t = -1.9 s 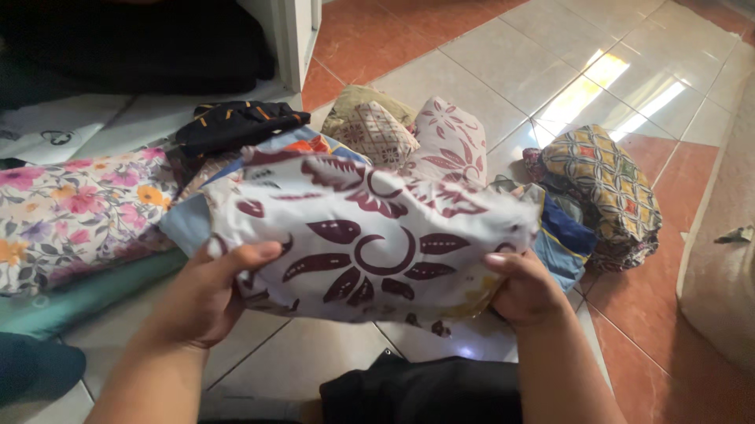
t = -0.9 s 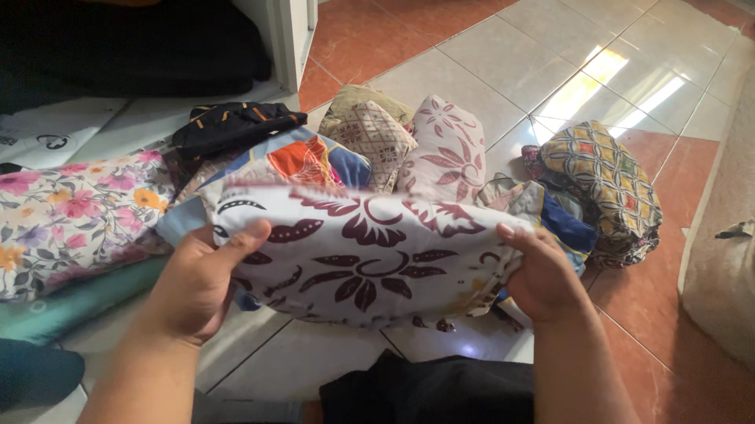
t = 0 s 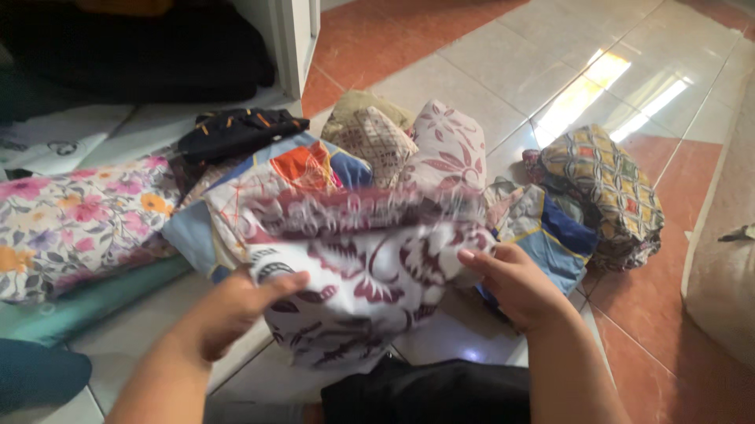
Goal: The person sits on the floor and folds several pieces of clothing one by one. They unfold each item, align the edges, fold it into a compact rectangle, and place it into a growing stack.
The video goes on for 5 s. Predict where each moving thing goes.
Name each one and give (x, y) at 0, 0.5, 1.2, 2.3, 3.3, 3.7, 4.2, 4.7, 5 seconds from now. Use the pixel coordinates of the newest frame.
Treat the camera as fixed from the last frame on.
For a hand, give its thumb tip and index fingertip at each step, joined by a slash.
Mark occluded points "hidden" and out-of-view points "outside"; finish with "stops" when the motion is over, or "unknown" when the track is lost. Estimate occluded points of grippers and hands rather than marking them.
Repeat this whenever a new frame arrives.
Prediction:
white cloth with maroon floral print: (360, 271) (369, 273) (369, 292) (361, 263) (421, 272) (483, 298) (348, 326) (450, 314) (393, 298)
left hand: (288, 260)/(298, 243) (251, 247)/(295, 247) (260, 263)/(289, 248) (213, 223)/(224, 206) (333, 298)/(307, 220) (374, 301)/(376, 261) (338, 291)/(343, 273) (382, 357)/(396, 306) (352, 294)/(355, 275)
right hand: (475, 241)/(459, 241) (497, 247)/(463, 240) (496, 253)/(472, 243) (493, 252)/(518, 185) (483, 250)/(495, 186) (552, 244)/(517, 232) (428, 247)/(402, 264) (436, 250)/(380, 253) (460, 247)/(403, 244)

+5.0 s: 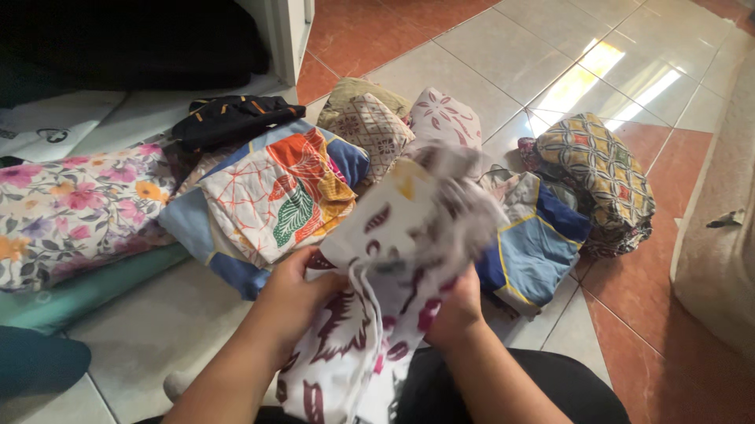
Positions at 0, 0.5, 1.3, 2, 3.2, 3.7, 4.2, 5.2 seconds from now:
white cloth with maroon floral print: (389, 283) (424, 287) (408, 301) (363, 273) (359, 264) (346, 264) (321, 259) (458, 233)
left hand: (349, 278)/(351, 260) (343, 269)/(351, 256) (349, 260)/(384, 275) (340, 255)/(337, 215) (334, 267)/(342, 243) (265, 224)/(330, 220) (268, 243)/(306, 220) (416, 261)/(396, 209)
right hand: (457, 231)/(399, 229) (413, 257)/(404, 222) (445, 243)/(435, 217) (434, 229)/(364, 241) (403, 258)/(388, 228) (358, 310)/(356, 271) (320, 330)/(365, 221) (510, 269)/(487, 252)

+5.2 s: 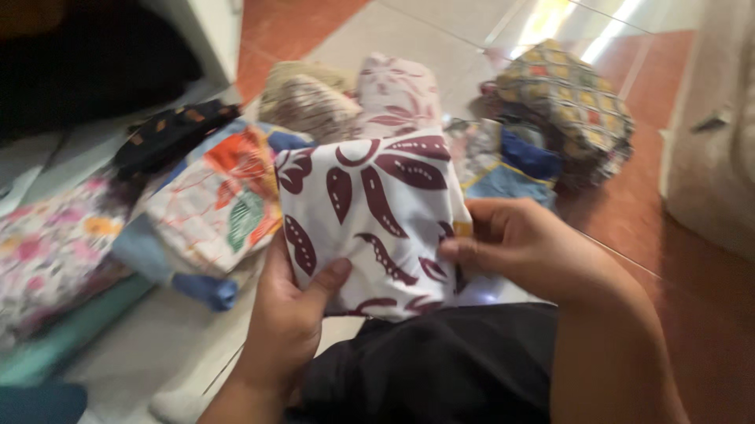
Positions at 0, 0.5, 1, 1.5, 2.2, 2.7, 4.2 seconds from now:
white cloth with maroon floral print: (369, 226) (494, 198) (476, 195) (489, 198) (453, 216) stops
white cloth with orange and green leaf print: (221, 200) (221, 200) (221, 200) (221, 200) (258, 232) (336, 274) (319, 269)
left hand: (347, 259)/(326, 208) (456, 200)/(426, 138) (467, 270)/(471, 231) (254, 283)/(228, 238) (257, 246)/(259, 251) (343, 317)/(357, 320) (274, 272)/(284, 258)
right hand: (446, 249)/(428, 235) (509, 228)/(533, 198) (454, 200)/(459, 180) (461, 208)/(478, 178) (344, 248)/(323, 253) (359, 276)/(329, 283) (373, 245)/(375, 231)

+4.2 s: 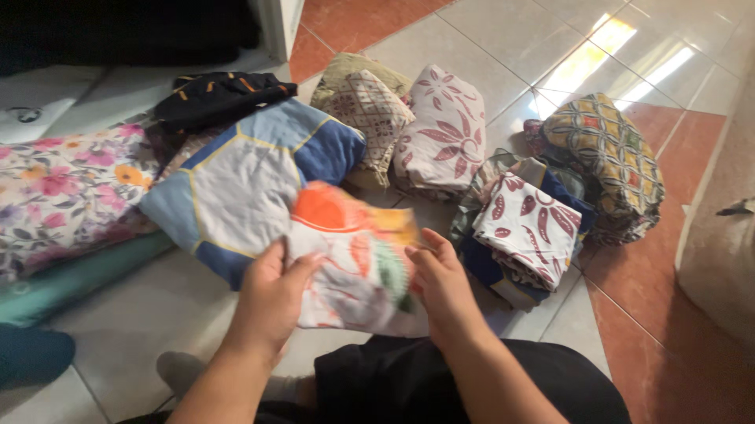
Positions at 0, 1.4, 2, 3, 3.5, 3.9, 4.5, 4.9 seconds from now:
white cloth with orange and green leaf print: (352, 259) (498, 212) (511, 225) (539, 204) stops
blue hexagon-patterned sheet: (248, 188) (248, 188) (249, 189) (236, 202) (382, 293) (386, 277) (429, 271) (390, 285)
left hand: (316, 254)/(322, 241) (342, 330)/(333, 300) (209, 217)/(169, 214) (188, 214)/(198, 200) outside/(432, 402) (358, 298)/(341, 279) (474, 420)/(515, 373) (265, 249)/(248, 245)
right hand: (411, 245)/(410, 231) (486, 203)/(514, 172) (452, 225)/(474, 197) (407, 269)/(402, 257) (433, 272)/(395, 269) (432, 268)/(400, 262) (414, 269)/(388, 260) (474, 260)/(446, 244)

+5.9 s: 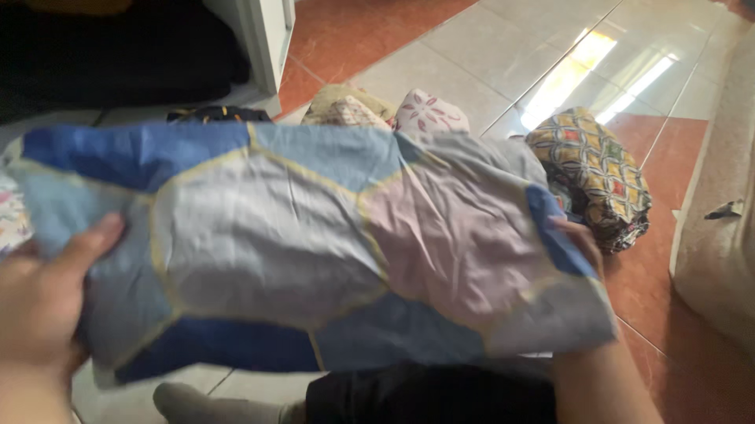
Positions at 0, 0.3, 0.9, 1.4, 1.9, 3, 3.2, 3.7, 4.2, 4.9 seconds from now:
blue hexagon-patterned sheet: (324, 247) (310, 261) (310, 261) (310, 255) (299, 255) (296, 250) (295, 249) (343, 239) (346, 247) (344, 249)
left hand: (113, 233)/(118, 226) (206, 251)/(151, 234) (224, 244)/(194, 208) (236, 273)/(240, 240) (179, 342)/(197, 305) (229, 287)/(213, 300) (205, 276)/(200, 281) (325, 301)/(329, 284) (344, 343)/(347, 316) (284, 266)/(248, 255)
right hand: (512, 232)/(504, 210) (460, 228)/(465, 216) (407, 241)/(414, 211) (397, 262)/(413, 197) (430, 287)/(424, 268) (365, 333)/(371, 286) (363, 337)/(362, 290) (358, 331)/(357, 290) (351, 285)/(370, 274) (351, 264)/(345, 264)

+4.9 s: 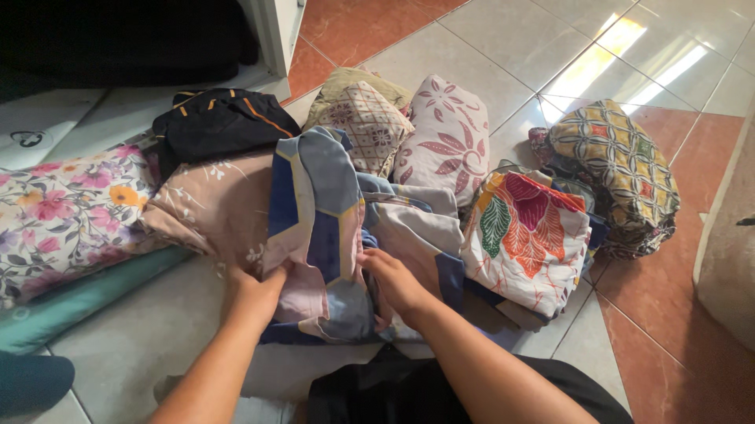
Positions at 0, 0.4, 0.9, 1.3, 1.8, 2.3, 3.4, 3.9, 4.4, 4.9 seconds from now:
blue hexagon-patterned sheet: (352, 247) (354, 250) (365, 267) (326, 273) (342, 287) (358, 280) (355, 279) (362, 277) (352, 268) (417, 157)
left hand: (288, 263)/(251, 250) (311, 286)/(311, 281) (322, 281)/(334, 296) (298, 275)/(294, 285) (337, 287)/(312, 287) (343, 283)/(317, 296) (369, 321)/(340, 261) (366, 309)/(311, 266) (323, 315)/(339, 303) (392, 214)/(376, 145)
right hand: (358, 264)/(351, 263) (353, 284)/(342, 266) (366, 281)/(368, 277) (374, 262)/(371, 252) (364, 261)/(365, 266) (379, 270)/(407, 284) (352, 288)/(367, 248) (368, 276)/(416, 248) (393, 277)/(377, 279) (493, 196)/(494, 185)

